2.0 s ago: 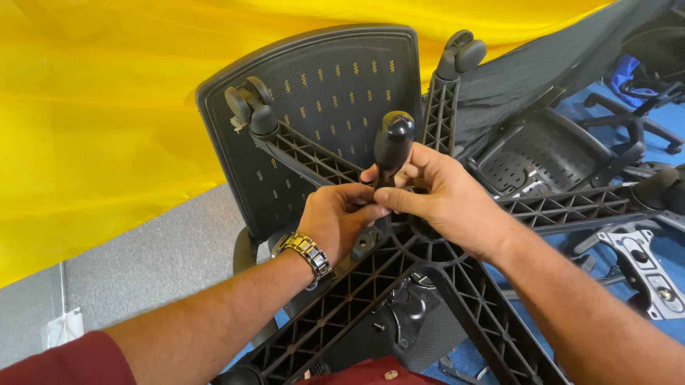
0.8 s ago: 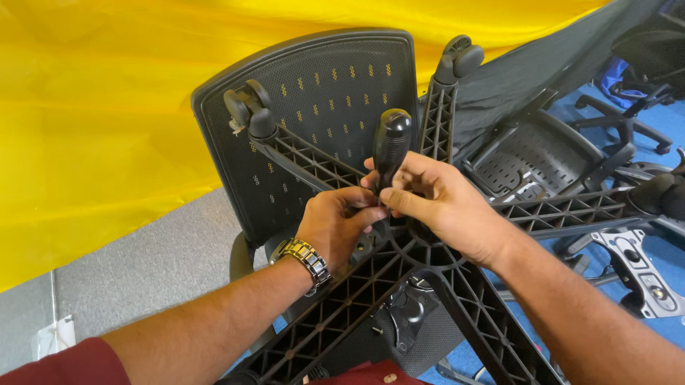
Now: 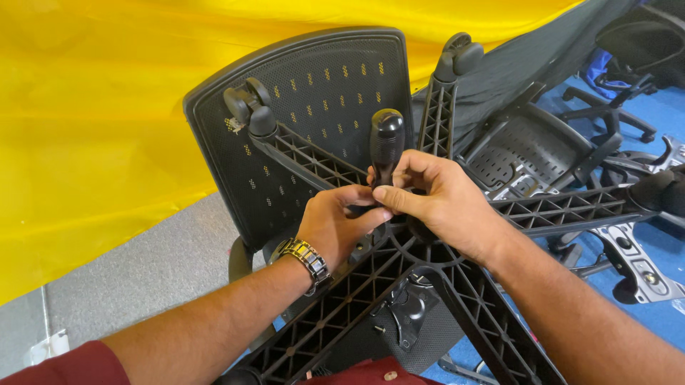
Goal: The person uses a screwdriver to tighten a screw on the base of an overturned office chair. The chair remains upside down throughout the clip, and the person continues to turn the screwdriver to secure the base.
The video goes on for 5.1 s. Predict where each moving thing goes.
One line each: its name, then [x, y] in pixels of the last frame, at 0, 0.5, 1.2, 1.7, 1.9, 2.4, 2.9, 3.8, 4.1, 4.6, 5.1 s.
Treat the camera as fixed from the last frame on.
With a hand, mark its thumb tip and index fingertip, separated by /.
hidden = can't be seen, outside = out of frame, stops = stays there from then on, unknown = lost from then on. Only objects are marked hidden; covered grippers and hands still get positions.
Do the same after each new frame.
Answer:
right hand: [379, 193]/[396, 195] [375, 192]/[386, 189] [374, 199]/[378, 187] [380, 195]/[371, 190] [375, 196]/[385, 193] [377, 190]/[366, 176] [376, 193]/[370, 170] [379, 189]/[367, 165] [388, 186]/[374, 180] [372, 194]/[383, 178] [373, 195]/[376, 182]

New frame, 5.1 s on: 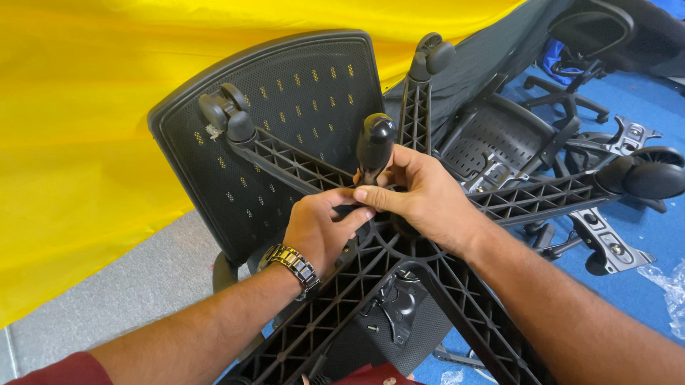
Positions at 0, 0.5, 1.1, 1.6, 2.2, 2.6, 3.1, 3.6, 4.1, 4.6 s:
black-handled screwdriver: [375, 151] [363, 151] [372, 149] [367, 145] [375, 151] [359, 149] [371, 148] [373, 146] [363, 147] [370, 151]
right hand: [360, 195]/[363, 182] [363, 191]/[353, 185] [357, 193]/[371, 180] [364, 186]/[349, 170] [355, 198]/[359, 172] [362, 193]/[364, 192] [359, 194]/[374, 181] [360, 193]/[368, 184] [365, 186]/[351, 180] [358, 195]/[372, 181]

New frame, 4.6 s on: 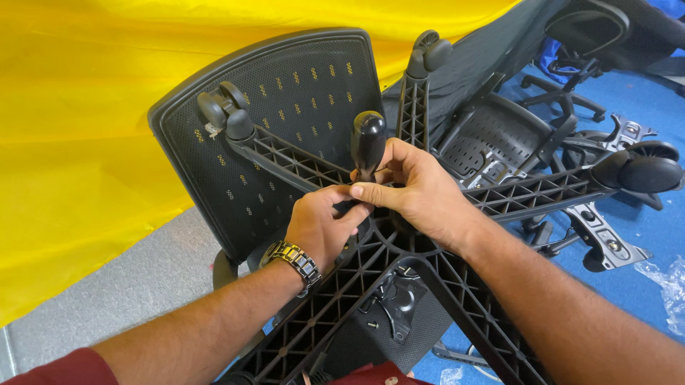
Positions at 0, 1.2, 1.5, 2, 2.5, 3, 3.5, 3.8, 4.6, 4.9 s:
black-handled screwdriver: [367, 149] [353, 143] [360, 141] [375, 147] [365, 149] [364, 142] [362, 141] [371, 146] [357, 146] [365, 145]
right hand: [356, 192]/[369, 178] [364, 185]/[349, 168] [360, 188]/[358, 177] [354, 197]/[353, 169] [356, 191]/[369, 180] [354, 187]/[362, 177] [354, 186]/[360, 179] [351, 191]/[354, 169] [361, 183]/[347, 170] [351, 187]/[369, 180]

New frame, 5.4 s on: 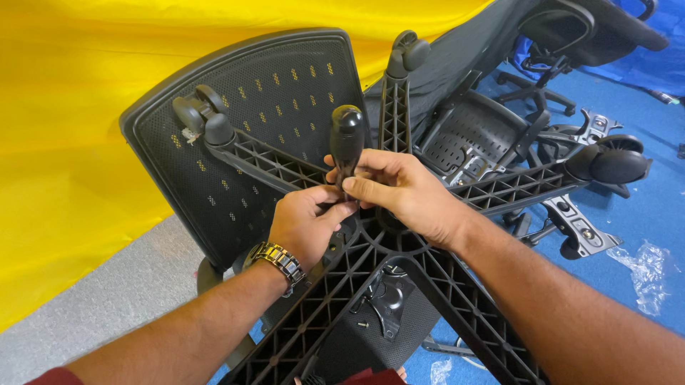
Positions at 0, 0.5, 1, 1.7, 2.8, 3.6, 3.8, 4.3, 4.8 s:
right hand: [348, 185]/[332, 174] [346, 191]/[343, 174] [337, 191]/[343, 168] [338, 193]/[344, 171] [338, 194]/[353, 176] [337, 192]/[350, 180] [338, 194]/[340, 173] [339, 190]/[352, 179] [346, 190]/[349, 189]

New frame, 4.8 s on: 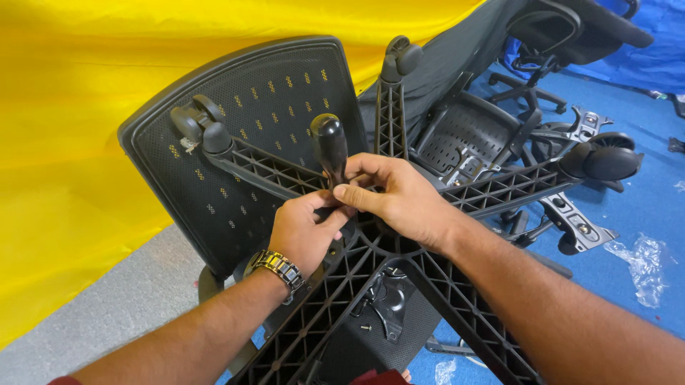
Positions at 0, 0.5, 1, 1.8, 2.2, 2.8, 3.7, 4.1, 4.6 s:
right hand: [340, 195]/[343, 195] [337, 193]/[330, 186] [336, 194]/[333, 191] [333, 196]/[345, 183] [340, 190]/[331, 189] [338, 196]/[336, 190] [344, 193]/[337, 190] [333, 194]/[349, 182] [337, 196]/[349, 195]

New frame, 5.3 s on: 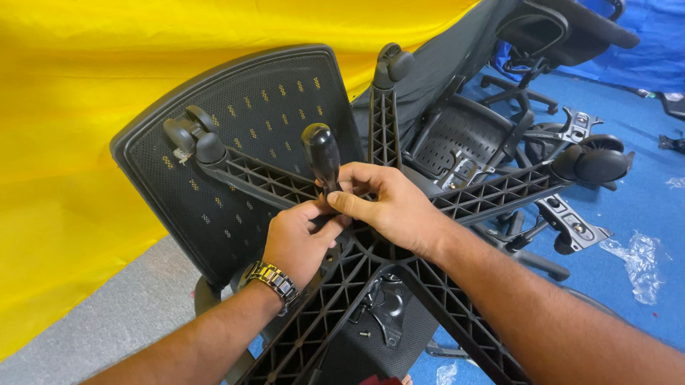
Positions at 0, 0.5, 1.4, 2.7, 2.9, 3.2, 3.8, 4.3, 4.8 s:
black-handled screwdriver: [323, 161] [327, 160] [329, 158] [329, 154] [340, 158] [330, 160] [332, 156] [332, 152] [332, 160]
right hand: [330, 201]/[340, 205] [330, 206]/[328, 189] [330, 203]/[340, 203] [330, 200]/[339, 197] [326, 203]/[342, 189] [334, 203]/[317, 188] [331, 199]/[326, 179] [334, 197]/[337, 191] [333, 201]/[323, 193]

